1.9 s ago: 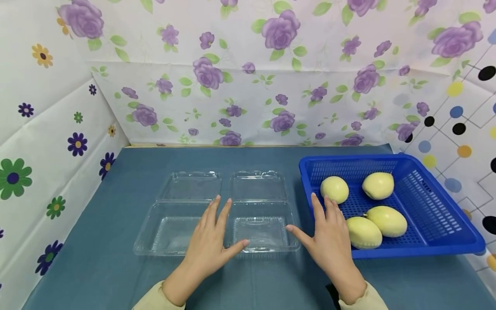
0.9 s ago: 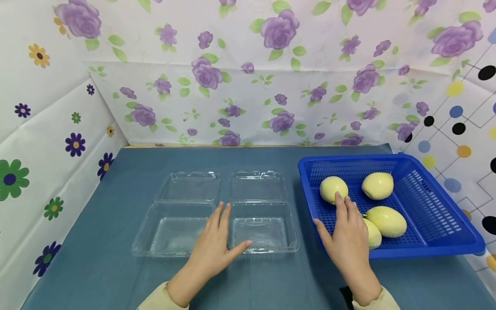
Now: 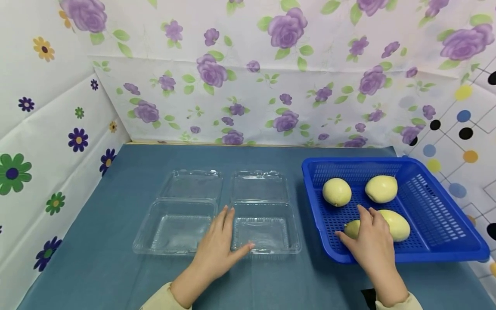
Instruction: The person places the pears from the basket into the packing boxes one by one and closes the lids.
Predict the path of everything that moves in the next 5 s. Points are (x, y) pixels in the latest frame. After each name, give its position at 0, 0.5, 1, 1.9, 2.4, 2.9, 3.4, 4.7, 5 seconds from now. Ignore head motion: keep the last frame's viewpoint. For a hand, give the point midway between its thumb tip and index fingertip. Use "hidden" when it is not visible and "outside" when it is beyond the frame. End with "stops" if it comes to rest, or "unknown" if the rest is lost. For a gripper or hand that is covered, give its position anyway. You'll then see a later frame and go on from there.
pale yellow pear: (361, 233) (362, 233) (362, 232) (360, 234) (359, 233) (358, 233) (360, 229) (359, 219) (356, 217)
left hand: (241, 223) (243, 226) (242, 227) (240, 232) stops
right hand: (344, 219) (349, 221) (348, 227) (352, 229) (349, 228) (348, 228) (352, 222) (355, 216) (351, 213)

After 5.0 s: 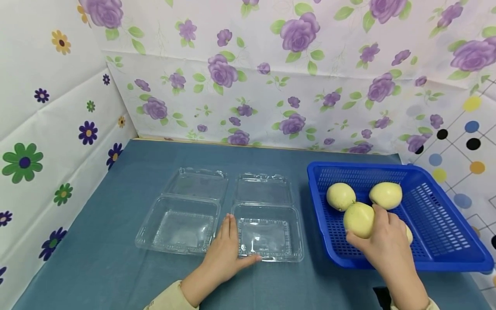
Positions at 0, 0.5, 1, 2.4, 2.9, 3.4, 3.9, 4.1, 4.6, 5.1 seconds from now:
pale yellow pear: (362, 222) (349, 217) (332, 216) (298, 222) (290, 224) (283, 227) (277, 229) stops
right hand: (355, 218) (344, 213) (327, 212) (293, 219) (284, 223) (278, 224) (273, 229) stops

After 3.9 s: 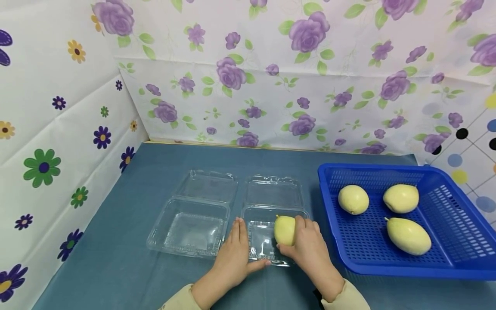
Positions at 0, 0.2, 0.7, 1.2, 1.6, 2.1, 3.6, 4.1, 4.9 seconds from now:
right hand: (283, 232) (284, 233) (282, 230) (283, 230) (283, 228) (281, 227) (304, 217) (316, 210) (332, 212)

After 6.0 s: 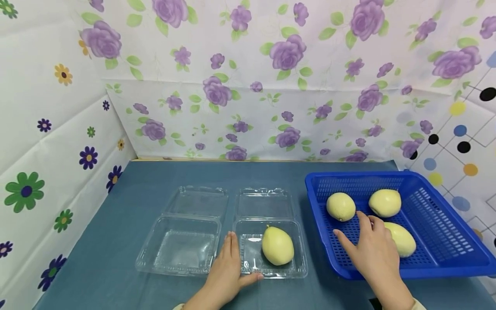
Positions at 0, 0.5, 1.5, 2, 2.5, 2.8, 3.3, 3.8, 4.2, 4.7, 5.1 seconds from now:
pale yellow pear: (397, 239) (397, 239) (397, 239) (397, 239) (392, 236) (393, 236) (392, 236) (390, 238) (389, 239) (385, 238) (382, 238)
right hand: (342, 221) (350, 220) (363, 228) (371, 228) (375, 228) (374, 229) (380, 234) (379, 236) (379, 236) (377, 239) (374, 240)

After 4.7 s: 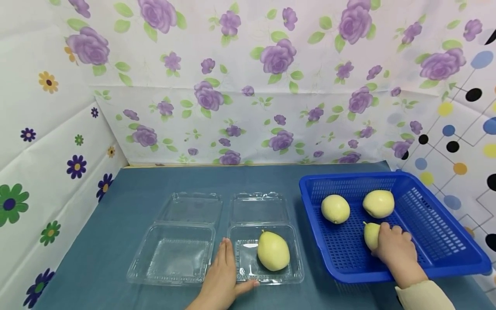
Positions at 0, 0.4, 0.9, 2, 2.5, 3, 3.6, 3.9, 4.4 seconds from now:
pale yellow pear: (380, 239) (377, 240) (374, 241) (365, 232) (364, 231) (360, 230) (354, 231) (351, 233) (342, 233)
right hand: (372, 240) (369, 241) (366, 240) (360, 234) (359, 231) (357, 231) (350, 230) (346, 231) (338, 232)

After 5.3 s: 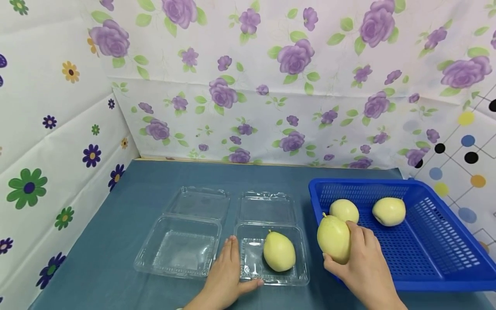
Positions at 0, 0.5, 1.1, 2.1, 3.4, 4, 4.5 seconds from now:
pale yellow pear: (335, 239) (325, 240) (300, 244) (270, 248) (254, 253) stops
right hand: (331, 236) (320, 237) (296, 242) (267, 246) (252, 250) stops

